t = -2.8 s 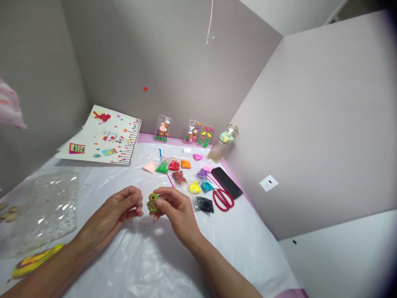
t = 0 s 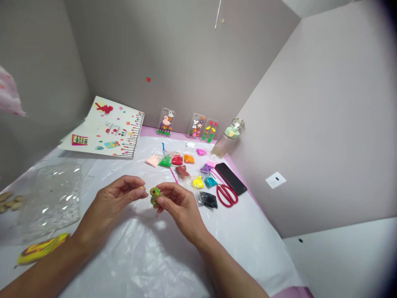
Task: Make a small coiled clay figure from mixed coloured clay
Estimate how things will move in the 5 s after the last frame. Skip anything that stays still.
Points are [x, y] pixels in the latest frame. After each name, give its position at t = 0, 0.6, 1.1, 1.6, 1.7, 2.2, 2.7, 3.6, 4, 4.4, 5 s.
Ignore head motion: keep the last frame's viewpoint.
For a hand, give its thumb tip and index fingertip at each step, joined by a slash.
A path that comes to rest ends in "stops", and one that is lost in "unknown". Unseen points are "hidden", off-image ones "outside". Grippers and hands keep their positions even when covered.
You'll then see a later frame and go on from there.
green mixed-colour clay figure: [155, 197] [155, 197] [155, 197] [150, 206] [148, 209] [152, 206] stops
bag of yellow clay: [198, 182] [198, 182] [198, 182] [198, 182] [198, 182] [194, 184] [176, 191] [159, 203] [165, 198] [171, 194] [193, 183]
left hand: [145, 188]/[141, 185] [148, 192]/[143, 191] [149, 192]/[146, 192] [141, 182]/[138, 182] [141, 181]/[137, 180] [138, 178]/[136, 186] [149, 190]/[151, 192] [156, 205]/[160, 202] [158, 207]/[154, 213] [154, 195]/[155, 200] [146, 183]/[143, 191]
right hand: [155, 200]/[156, 190] [155, 199]/[155, 190] [154, 200]/[154, 191] [150, 207]/[147, 199] [151, 207]/[148, 201] [198, 190]/[189, 177] [171, 196]/[169, 178] [165, 196]/[156, 185] [160, 199]/[151, 183] [175, 190]/[168, 174] [184, 182]/[187, 169]

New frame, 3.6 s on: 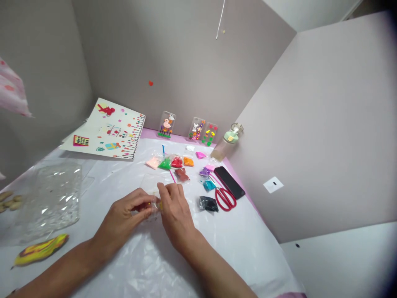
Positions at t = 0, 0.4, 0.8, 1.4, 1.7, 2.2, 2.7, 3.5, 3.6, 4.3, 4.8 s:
bag of yellow clay: [159, 205] [165, 201] [171, 197] [192, 185] [197, 187] stops
tiny yellow clay piece: hidden hidden hidden hidden hidden [144, 187] [149, 193] [154, 200] [153, 198] hidden hidden
left hand: [156, 207]/[159, 204] [157, 209]/[154, 215] [154, 198]/[154, 202] [146, 185]/[143, 193] [144, 182]/[138, 187] [147, 185]/[141, 187] [151, 193]/[147, 198] [157, 202]/[154, 202] [156, 202]/[154, 200] [145, 188]/[141, 193] [144, 187]/[147, 184]
right hand: [165, 199]/[156, 187] [160, 201]/[151, 186] [175, 192]/[168, 176] [184, 184]/[186, 172] [134, 244]/[133, 240] [112, 284]/[119, 279] [151, 207]/[157, 202] [158, 201]/[151, 200] [158, 202]/[150, 199] [163, 197]/[161, 186] [163, 196]/[159, 191]

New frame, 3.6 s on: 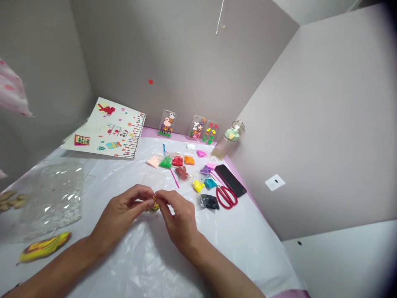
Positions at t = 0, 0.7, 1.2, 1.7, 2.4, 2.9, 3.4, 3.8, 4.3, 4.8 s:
green mixed-colour clay figure: [155, 207] [155, 207] [155, 207] [155, 207] [152, 207] [160, 194] stops
tiny yellow clay piece: [154, 196] hidden hidden hidden hidden [141, 186] [140, 187] [143, 187] [147, 187] [149, 190]
left hand: [157, 200]/[155, 198] [145, 186]/[142, 192] [144, 186]/[148, 182] [147, 187]/[145, 184] [141, 180]/[143, 181] [144, 185]/[139, 185] [147, 189]/[140, 188] [143, 185]/[140, 188] [147, 188]/[147, 185] [149, 193]/[146, 190]
right hand: [159, 200]/[151, 197] [164, 195]/[162, 184] [164, 194]/[159, 189] [166, 193]/[161, 189] [157, 211]/[152, 205] [158, 201]/[160, 192] [155, 201]/[159, 194] stops

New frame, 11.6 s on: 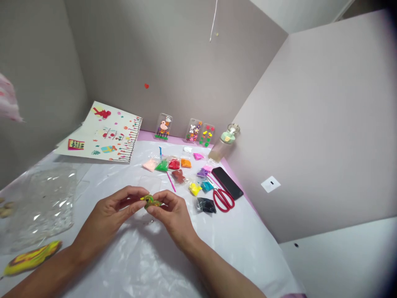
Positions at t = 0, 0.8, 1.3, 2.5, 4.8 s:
green mixed-colour clay figure: [151, 202] [148, 202] [151, 198] [156, 193] [144, 192]
tiny yellow clay piece: [143, 199] [144, 197] [147, 195] [152, 187] [136, 188]
left hand: [146, 201]/[146, 195] [147, 201]/[147, 195] [149, 201]/[148, 188] [126, 179]/[128, 184] [138, 190]/[136, 195]
right hand: [144, 210]/[151, 202] [145, 206]/[150, 204] [150, 202]/[154, 199] [158, 194]/[159, 193] [144, 199]/[145, 189]

